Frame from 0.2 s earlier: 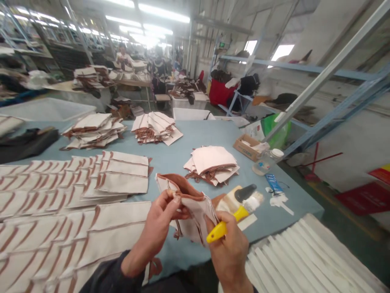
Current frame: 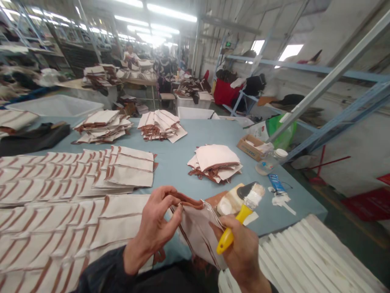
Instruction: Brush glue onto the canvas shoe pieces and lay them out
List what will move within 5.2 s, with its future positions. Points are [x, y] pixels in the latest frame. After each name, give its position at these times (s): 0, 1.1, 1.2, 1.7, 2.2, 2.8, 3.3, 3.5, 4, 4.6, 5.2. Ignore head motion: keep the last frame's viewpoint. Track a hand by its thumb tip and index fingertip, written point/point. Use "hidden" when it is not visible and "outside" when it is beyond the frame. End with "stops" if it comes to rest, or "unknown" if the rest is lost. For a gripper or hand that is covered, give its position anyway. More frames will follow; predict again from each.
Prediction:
cream canvas shoe piece with brown lining: [199, 228] [197, 233] [196, 230] [191, 211] [194, 207] [193, 204] [192, 204] [191, 204] [189, 211] [194, 224] [188, 231]
yellow-handled glue brush: [240, 220] [271, 232] [267, 231] [245, 231] [233, 239] [242, 244] [233, 236] [225, 241] [240, 212] [236, 219] [237, 251]
left hand: [180, 203]/[179, 210] [188, 221]/[185, 229] [187, 222]/[189, 229] [182, 227]/[180, 243] [183, 226]/[181, 242] [185, 221]/[188, 232] [185, 219]/[189, 229] [185, 218]/[188, 230] [192, 209]/[192, 216] [190, 211]/[181, 218] [188, 213]/[182, 220]
right hand: [214, 224]/[218, 223] [294, 226]/[254, 222] [286, 220]/[255, 227] [241, 219]/[228, 229] [230, 234]/[220, 240] [228, 230]/[221, 236] [219, 224]/[211, 231] [218, 231]/[209, 236] [242, 201]/[231, 214] [224, 212]/[218, 213] [221, 235]/[215, 234]

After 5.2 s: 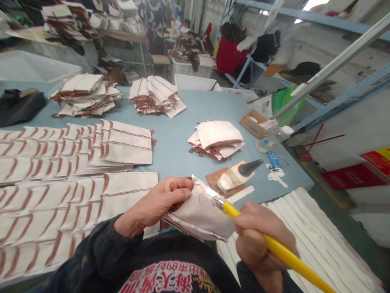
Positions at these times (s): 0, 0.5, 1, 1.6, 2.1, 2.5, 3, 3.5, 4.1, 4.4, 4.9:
cream canvas shoe piece with brown lining: [198, 212] [195, 224] [200, 216] [197, 209] [183, 197] [188, 198] [189, 195] [202, 210] [210, 222] [209, 221] [205, 218]
yellow-handled glue brush: [259, 236] [231, 224] [240, 195] [252, 199] [239, 251] [245, 243] [250, 218] [262, 211] [273, 236] [265, 229] [281, 223]
left hand: [197, 195]/[190, 201] [197, 202]/[193, 205] [190, 193]/[192, 204] [184, 215]/[180, 222] [186, 211]/[188, 221] [191, 211]/[194, 219] [192, 210]/[195, 218] [202, 199]/[193, 211] [209, 202]/[205, 209] [209, 202]/[206, 206] [199, 206]/[201, 212]
right hand: [241, 221]/[230, 218] [225, 227]/[217, 220] [232, 190]/[225, 184] [245, 191]/[234, 189] [230, 238]/[218, 241] [234, 227]/[225, 231] [242, 207]/[228, 218] [270, 202]/[255, 213] [261, 223]/[245, 221] [251, 216]/[238, 216] [265, 212]/[250, 210]

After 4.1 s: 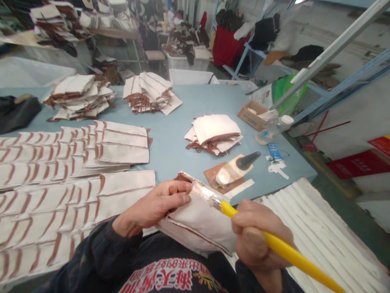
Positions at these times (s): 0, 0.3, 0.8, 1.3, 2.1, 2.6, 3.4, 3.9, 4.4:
cream canvas shoe piece with brown lining: [198, 220] [197, 219] [195, 215] [184, 187] [188, 185] [192, 205] [188, 214] [188, 207] [189, 205]
yellow-handled glue brush: [259, 234] [251, 226] [268, 219] [248, 243] [253, 224] [231, 172] [254, 187] [231, 180] [238, 186]
left hand: [196, 199]/[195, 206] [196, 199]/[196, 203] [189, 203]/[191, 209] [182, 206]/[190, 215] [182, 203]/[192, 209] [175, 181]/[186, 196] [183, 205]/[182, 207] [187, 203]/[188, 202] [187, 199]/[186, 204]
right hand: [246, 220]/[232, 218] [236, 213]/[225, 213] [252, 208]/[238, 206] [236, 226]/[227, 229] [250, 216]/[233, 217] [225, 168]/[218, 166] [261, 180]/[249, 185] [227, 176]/[230, 176] [235, 181]/[236, 182]

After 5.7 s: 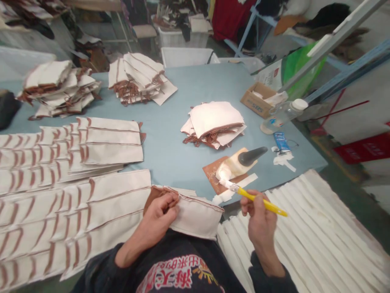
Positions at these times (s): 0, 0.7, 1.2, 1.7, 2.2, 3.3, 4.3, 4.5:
cream canvas shoe piece with brown lining: [188, 213] [175, 197] [177, 193] [191, 213] [192, 217] [174, 186] stops
yellow-handled glue brush: [252, 198] [235, 241] [236, 221] [234, 201] [236, 211] [230, 210] [232, 195] [222, 207]
left hand: [178, 207]/[174, 213] [170, 215]/[172, 232] [168, 213]/[170, 228] [181, 203]/[176, 202] [182, 206]/[181, 208] [173, 207]/[180, 216] stops
right hand: [254, 195]/[244, 194] [238, 231]/[219, 238] [236, 217]/[220, 226] [241, 193]/[226, 201] [232, 204]/[218, 204] [235, 194]/[225, 210] [237, 183]/[230, 196] [230, 190]/[220, 206]

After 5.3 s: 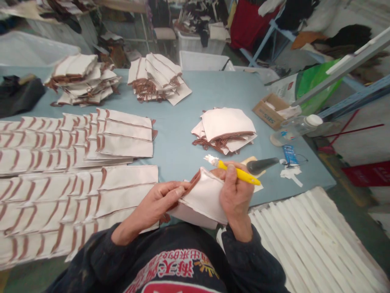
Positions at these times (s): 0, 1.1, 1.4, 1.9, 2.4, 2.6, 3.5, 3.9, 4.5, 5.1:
cream canvas shoe piece with brown lining: [202, 199] [197, 197] [196, 197] [195, 194] [198, 195] [213, 202] [215, 214] [210, 205] [210, 215] [199, 204]
yellow-handled glue brush: [232, 170] [257, 213] [251, 241] [249, 211] [265, 224] [269, 213] [263, 202] [268, 212] [272, 239] [289, 249]
left hand: [188, 193]/[194, 193] [192, 211]/[193, 224] [193, 210]/[196, 221] [193, 206]/[193, 219] [202, 202]/[201, 213] [209, 199]/[201, 208] [207, 203]/[203, 204] [197, 195]/[197, 195] [195, 201]/[192, 200] [192, 220]/[184, 235]
right hand: [231, 166]/[223, 165] [257, 201]/[240, 214] [234, 228]/[224, 233] [249, 202]/[235, 213] [264, 212]/[247, 221] [272, 202]/[254, 213] [265, 199]/[251, 194] [268, 212]/[253, 201] [262, 231]/[247, 222] [288, 246]/[266, 234]

